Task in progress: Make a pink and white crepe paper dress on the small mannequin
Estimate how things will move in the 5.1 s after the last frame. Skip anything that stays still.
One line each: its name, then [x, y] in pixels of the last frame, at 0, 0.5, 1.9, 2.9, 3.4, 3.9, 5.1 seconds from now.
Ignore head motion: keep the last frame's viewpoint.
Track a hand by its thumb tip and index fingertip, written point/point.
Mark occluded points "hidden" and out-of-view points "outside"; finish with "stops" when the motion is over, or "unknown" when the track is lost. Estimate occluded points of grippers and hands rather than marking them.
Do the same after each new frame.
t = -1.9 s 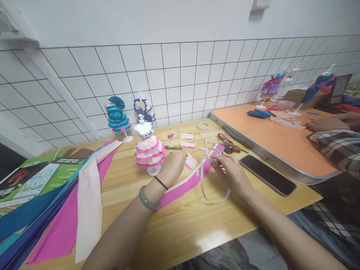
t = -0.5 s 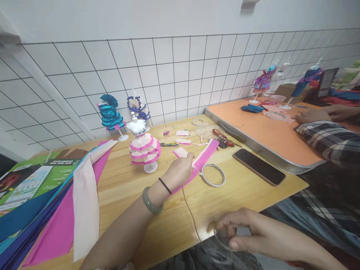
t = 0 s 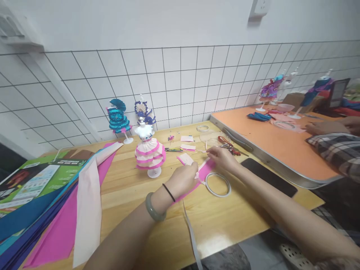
yellow-green thread snips: [174, 149] [169, 149] [205, 134] [196, 148] [203, 150] [197, 156] [195, 141]
long pink crepe strip with white edge: [198, 179] [198, 177] [196, 176] [186, 183] stops
long white tape strip: [192, 234] [190, 228] [193, 228] [205, 226] stops
left hand: [199, 179]/[196, 174] [199, 184]/[196, 178] [189, 182]/[193, 178] [188, 155]/[188, 151] [183, 157]/[184, 159] [190, 154]/[189, 155] [189, 155]/[191, 154]
right hand: [208, 154]/[206, 154] [171, 151]/[172, 149] [207, 128]/[206, 128] [203, 148]/[197, 146] [202, 147]/[203, 149] [198, 154]/[201, 157] [188, 147]/[193, 148]

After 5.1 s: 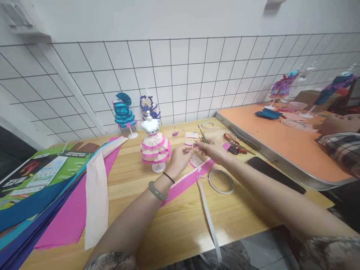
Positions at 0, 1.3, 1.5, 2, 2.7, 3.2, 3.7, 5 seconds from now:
yellow-green thread snips: [203, 137] [220, 109] [222, 105] [214, 96] [212, 96] [197, 106] [193, 93] [188, 99]
long pink crepe strip with white edge: [190, 178] [198, 173] [201, 170] [189, 179] stops
long white tape strip: [209, 221] [209, 221] [209, 221] [212, 230] [205, 235] [206, 231] [204, 227] [205, 227]
thin pale paper scrap: [192, 149] hidden hidden hidden hidden hidden hidden [198, 137]
left hand: [194, 151]/[196, 150] [200, 164]/[197, 157] [202, 169]/[200, 164] [214, 199]/[204, 179] [197, 198]/[201, 179] [197, 197]/[202, 186] [198, 198]/[203, 189] [198, 197]/[203, 193]

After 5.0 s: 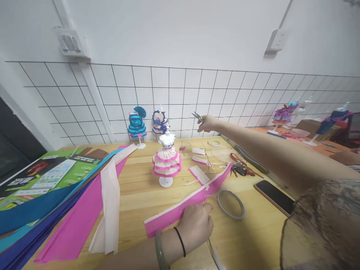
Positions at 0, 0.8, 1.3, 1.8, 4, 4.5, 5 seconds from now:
yellow-green thread snips: [199, 118] [205, 133] [206, 130] [215, 145] [273, 206] [271, 206] [276, 204]
long pink crepe strip with white edge: [195, 198] [194, 199] [195, 197] [215, 193] stops
long white tape strip: [214, 256] [217, 263] [216, 255] [218, 247] stops
thin pale paper scrap: [206, 154] [205, 147] [204, 152] [212, 164] hidden hidden hidden
left hand: [208, 218]/[212, 214] [205, 218]/[210, 218] [216, 214]/[212, 204] [210, 165]/[208, 161] [203, 141]/[199, 137] [205, 140]/[199, 138] [226, 143]/[218, 152]
right hand: [198, 132]/[199, 125] [209, 143]/[206, 141] [203, 139]/[202, 140] [212, 155]/[207, 153] [262, 208]/[253, 208] [260, 207]/[251, 206] [264, 205]/[268, 216]

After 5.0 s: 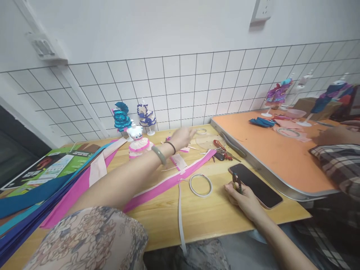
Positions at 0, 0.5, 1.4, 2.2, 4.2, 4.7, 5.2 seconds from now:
white tape roll: [200, 185] [200, 185] [200, 185] [200, 185] [199, 189] [198, 190] [196, 198]
yellow-green thread snips: [237, 184] [221, 186] [186, 196] [183, 193] [220, 181] stops
long white tape strip: [181, 220] [179, 230] [179, 230] [180, 230] hidden hidden hidden
left hand: [196, 131]/[191, 140] [177, 189]/[177, 190] [172, 188]/[174, 191] [171, 189]/[174, 192] unknown
right hand: [225, 185]/[230, 195] [224, 183]/[220, 189] [185, 187]/[184, 198] [181, 184]/[183, 195] [187, 179]/[189, 180] [185, 180]/[187, 185] [185, 176]/[187, 182]

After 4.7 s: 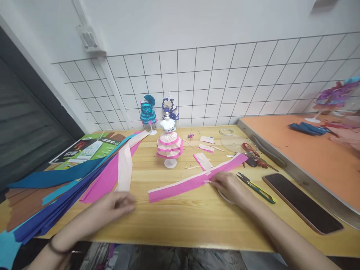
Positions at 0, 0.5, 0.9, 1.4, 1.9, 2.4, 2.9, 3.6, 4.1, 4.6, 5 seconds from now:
white tape roll: [227, 194] [227, 202] [221, 191] [207, 161] [202, 154] stops
small mannequin in pink and white dress: [169, 143] [170, 144] [170, 144] [173, 145] [180, 144] [181, 144] [182, 144] [183, 144] [183, 145] [183, 145] [182, 150]
left hand: [133, 207]/[131, 205] [173, 132]/[161, 117] [174, 133]/[164, 118] [176, 134]/[169, 118] [184, 138]/[178, 124] [185, 138]/[180, 124] [186, 140]/[180, 125] [187, 140]/[182, 125] [187, 140]/[182, 125] [187, 140]/[183, 124] [188, 140]/[179, 118]
right hand: [212, 181]/[213, 186] [216, 177]/[216, 184] [217, 171]/[215, 176] [196, 138]/[199, 143] [191, 136]/[194, 142] [192, 135]/[197, 140] stops

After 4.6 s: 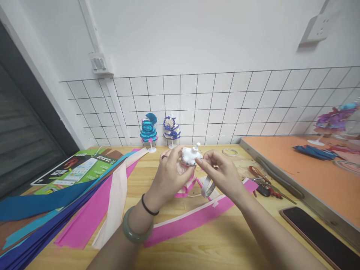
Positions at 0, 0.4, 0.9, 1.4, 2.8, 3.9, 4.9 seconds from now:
white tape roll: [209, 184] [208, 183] [212, 183] [220, 185] [219, 184] [223, 201] [224, 200]
small mannequin in pink and white dress: [187, 170] [187, 176] [189, 183] [186, 181] [190, 195] [185, 209] [190, 191]
left hand: [193, 167]/[188, 148] [194, 167]/[184, 141] [197, 169]/[198, 160] [194, 167]/[196, 159] [196, 173]/[197, 160] [194, 179]/[196, 164] [190, 162]/[193, 165]
right hand: [198, 160]/[205, 166] [199, 161]/[204, 165] [203, 162]/[210, 167] [205, 163]/[206, 166] [212, 167]/[214, 164] [209, 178]/[203, 173] [208, 177]/[207, 173]

